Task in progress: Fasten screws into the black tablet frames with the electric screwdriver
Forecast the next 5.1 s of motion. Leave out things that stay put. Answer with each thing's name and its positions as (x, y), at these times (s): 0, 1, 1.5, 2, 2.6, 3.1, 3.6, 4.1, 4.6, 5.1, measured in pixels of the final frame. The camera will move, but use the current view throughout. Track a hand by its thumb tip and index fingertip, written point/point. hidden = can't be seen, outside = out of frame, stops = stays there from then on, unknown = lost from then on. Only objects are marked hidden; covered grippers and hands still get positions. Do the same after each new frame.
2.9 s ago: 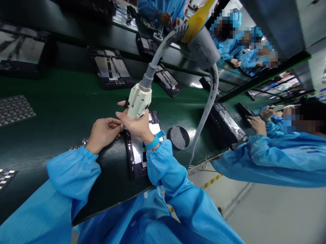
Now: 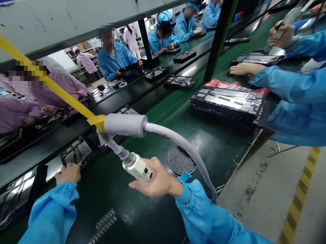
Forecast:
white electric screwdriver: (138, 167) (162, 132) (177, 132) (171, 134) (119, 157) (105, 174) (104, 177) (105, 182) stops
right hand: (130, 186)/(135, 176) (148, 154)/(151, 141) (161, 146)/(162, 136) (159, 147)/(161, 139) (89, 198)/(99, 174) (88, 206)/(101, 197) (88, 209)/(103, 198) (94, 212)/(93, 197) (91, 214)/(97, 201) (93, 213)/(99, 202)

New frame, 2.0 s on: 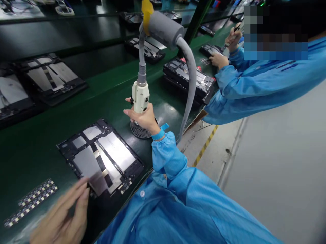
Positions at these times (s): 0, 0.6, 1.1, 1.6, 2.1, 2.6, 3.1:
white electric screwdriver: (141, 96) (50, 105) (29, 137) (29, 142) (34, 149) (30, 151) (33, 151)
left hand: (89, 191)/(88, 182) (73, 167)/(73, 167) (71, 165)/(71, 161) (72, 166)/(72, 158) (65, 169)/(65, 171) (65, 170)/(63, 171) (68, 169)/(65, 169)
right hand: (124, 109)/(127, 101) outside/(6, 133) outside/(26, 168) outside/(31, 169) (14, 187)/(8, 170) (7, 191)/(18, 175) (12, 189)/(24, 175)

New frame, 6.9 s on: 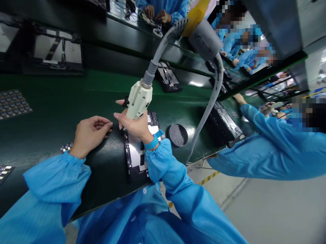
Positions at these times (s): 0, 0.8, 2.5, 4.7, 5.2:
white electric screwdriver: (139, 100) (135, 106) (150, 120) (199, 119) (195, 119)
left hand: (114, 124)/(110, 123) (116, 139)/(123, 136) unknown
right hand: (110, 112)/(116, 104) (113, 118)/(116, 113) (137, 127)/(138, 116) (186, 120)/(185, 115) (182, 121)/(182, 116)

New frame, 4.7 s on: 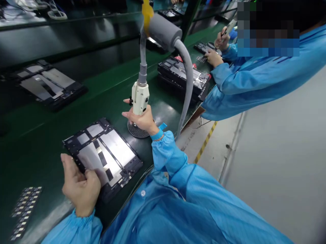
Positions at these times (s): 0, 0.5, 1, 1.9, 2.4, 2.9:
white electric screwdriver: (140, 98) (136, 101) (134, 101) (39, 129) (45, 134) (46, 134)
right hand: (121, 112)/(123, 103) (118, 115)/(123, 106) (118, 115)/(121, 104) outside/(28, 157) (7, 176)/(20, 149) (11, 173)/(21, 151)

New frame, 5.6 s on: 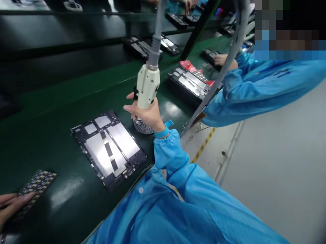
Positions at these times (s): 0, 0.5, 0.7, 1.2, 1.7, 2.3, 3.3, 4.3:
white electric screwdriver: (148, 86) (142, 95) (140, 96) (109, 87) (58, 112) (66, 111) (65, 116) (87, 87)
black tablet frame: (109, 149) (109, 149) (109, 149) (109, 149) (109, 149) (109, 149) (105, 150) (74, 130)
right hand: (122, 106)/(127, 99) (122, 107)/(126, 101) (121, 109)/(126, 104) (68, 115)/(82, 108) (21, 143)/(50, 136) (34, 140)/(45, 133) (42, 145)/(54, 136) (51, 123)/(57, 104)

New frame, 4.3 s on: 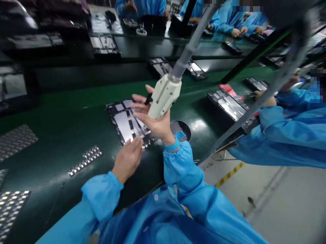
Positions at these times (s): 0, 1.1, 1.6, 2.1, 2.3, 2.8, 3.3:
white electric screwdriver: (164, 97) (147, 114) (137, 113) (179, 99) (206, 108) (192, 110) (194, 109)
black tablet frame: (129, 123) (81, 81) (81, 81) hidden hidden hidden hidden
black tablet frame: hidden hidden hidden (132, 138) (140, 146) (144, 143) (141, 145)
right hand: (134, 115)/(139, 103) (138, 119)/(140, 112) (129, 124)/(136, 114) (164, 112)/(168, 107) (186, 112)/(186, 110) (175, 115)/(177, 109) (176, 115)/(179, 110)

